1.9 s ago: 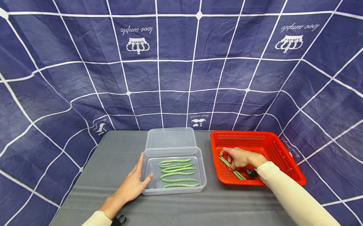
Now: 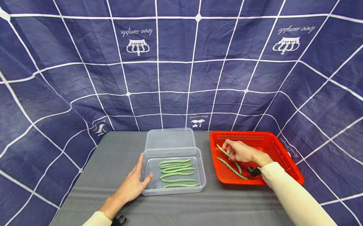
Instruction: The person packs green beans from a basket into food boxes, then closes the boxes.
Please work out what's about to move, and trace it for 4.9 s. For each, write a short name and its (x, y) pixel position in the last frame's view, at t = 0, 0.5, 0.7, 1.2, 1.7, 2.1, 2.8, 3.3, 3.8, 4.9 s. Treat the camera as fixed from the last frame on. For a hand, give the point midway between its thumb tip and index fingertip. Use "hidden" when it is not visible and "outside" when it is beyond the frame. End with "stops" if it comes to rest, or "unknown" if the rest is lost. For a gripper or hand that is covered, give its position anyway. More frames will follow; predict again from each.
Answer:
green bean: (230, 158) (228, 153) (227, 151) (221, 149) (215, 148) (209, 147) (199, 146) (190, 146) (183, 148) (176, 152)
right hand: (227, 156) (226, 151) (224, 149) (218, 149) (211, 148) (206, 147) (195, 147) (187, 147) (181, 149) (173, 154)

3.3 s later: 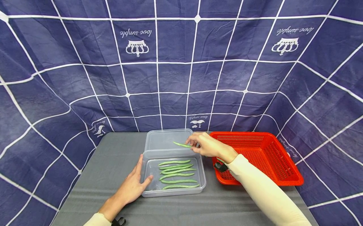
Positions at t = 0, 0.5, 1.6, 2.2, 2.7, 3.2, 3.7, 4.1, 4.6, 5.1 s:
green bean: (190, 147) (183, 148) (175, 153) (176, 158) stops
right hand: (187, 148) (181, 150) (173, 155) (174, 153) (179, 151) (193, 150) (207, 150) (217, 150) (222, 159) (223, 164)

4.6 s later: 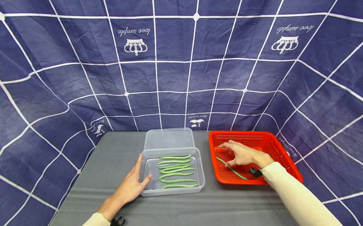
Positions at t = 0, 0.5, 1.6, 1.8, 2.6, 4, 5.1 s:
green bean: (231, 169) (231, 169) (231, 168) (231, 168) (231, 166) (231, 160) (223, 157)
right hand: (221, 159) (222, 164) (225, 166) (225, 166) (227, 164) (227, 158) (219, 156)

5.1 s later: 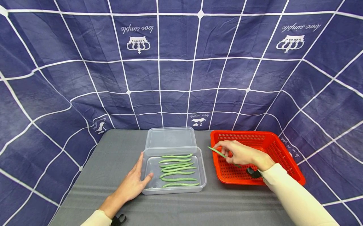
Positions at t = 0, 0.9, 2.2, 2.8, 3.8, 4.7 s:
green bean: (225, 157) (215, 156) (196, 159) (186, 162) (179, 166) (179, 176)
right hand: (221, 156) (211, 157) (191, 160) (181, 164) (174, 168) (174, 168)

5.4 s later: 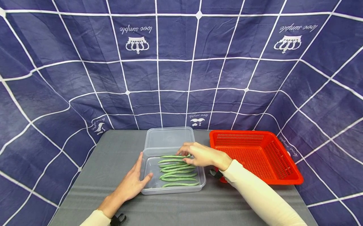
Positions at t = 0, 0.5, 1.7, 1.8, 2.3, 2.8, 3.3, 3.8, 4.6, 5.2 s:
clear plastic box lid: (170, 139) (170, 139) (170, 139) (170, 139) (170, 139) (170, 138) (169, 136) (168, 132) (167, 125) (168, 126)
left hand: (143, 165) (142, 161) (148, 135) (148, 135) (151, 136) (151, 138) (150, 135) (146, 130) (137, 124) (136, 131)
right hand: (179, 159) (183, 149) (185, 134) (185, 134) (183, 136) (183, 138) (184, 134) (186, 127) (191, 120) (195, 125)

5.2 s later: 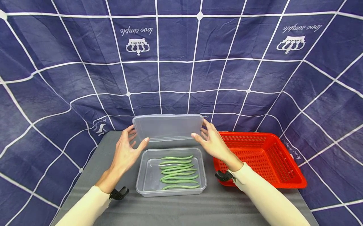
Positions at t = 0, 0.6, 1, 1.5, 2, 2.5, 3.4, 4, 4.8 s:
clear plastic box lid: (168, 128) (171, 137) (172, 146) (172, 153) (172, 160) (172, 167) (171, 169) stops
left hand: (137, 132) (138, 146) (137, 154) (136, 163) (139, 171) (141, 180) (142, 187) (142, 179) (161, 160)
right hand: (196, 127) (200, 139) (201, 149) (201, 163) (198, 171) (195, 179) (195, 182) (194, 179) (183, 156)

